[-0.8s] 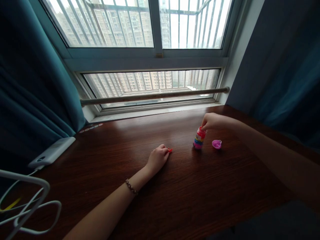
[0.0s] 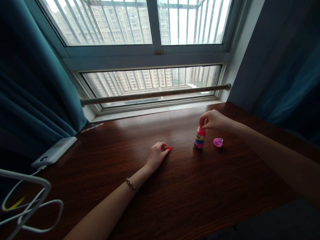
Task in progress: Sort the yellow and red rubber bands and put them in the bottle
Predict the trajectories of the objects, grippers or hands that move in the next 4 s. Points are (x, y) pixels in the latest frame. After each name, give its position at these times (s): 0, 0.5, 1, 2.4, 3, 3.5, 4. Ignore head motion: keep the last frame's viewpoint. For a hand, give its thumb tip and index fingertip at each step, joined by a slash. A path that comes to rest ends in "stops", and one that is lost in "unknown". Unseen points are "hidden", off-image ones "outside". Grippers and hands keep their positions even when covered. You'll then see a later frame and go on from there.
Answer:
bunch of red rubber bands: (169, 148) (171, 149) (171, 152) (203, 125) (203, 129) (199, 132) (198, 133)
left hand: (170, 149)/(168, 148) (171, 149)/(170, 151) (169, 153)/(169, 154) (201, 125)/(200, 126) (203, 128)/(203, 131) (201, 129)/(200, 130) (200, 132)/(205, 131)
right hand: (203, 127)/(201, 128) (205, 131)/(202, 130) (205, 141)/(203, 137) (197, 140)/(199, 129) (198, 140)/(199, 130) (197, 141)/(197, 133) (196, 143)/(196, 135)

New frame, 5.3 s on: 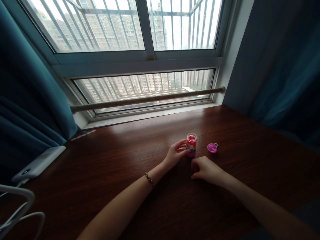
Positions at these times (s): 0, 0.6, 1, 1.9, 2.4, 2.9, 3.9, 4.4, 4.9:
clear bottle of colorful rubber bands: (191, 146) (191, 146) (191, 147) (192, 147) (192, 146) (192, 145) (186, 140) (185, 143) (186, 143)
pink bottle lid with loop: (213, 148) (213, 148) (213, 148) (213, 148) (213, 148) (212, 147) (198, 126) (197, 129) (199, 132)
single red rubber band: (192, 175) (197, 146) (190, 138) hidden hidden hidden hidden hidden hidden
right hand: (194, 177)/(195, 173) (197, 147)/(197, 149) (194, 138)/(193, 138) (195, 149)/(194, 149) (199, 133)/(199, 136) (212, 154)/(208, 144) (200, 132)/(193, 124) (200, 136)/(192, 128) (194, 128)/(195, 131)

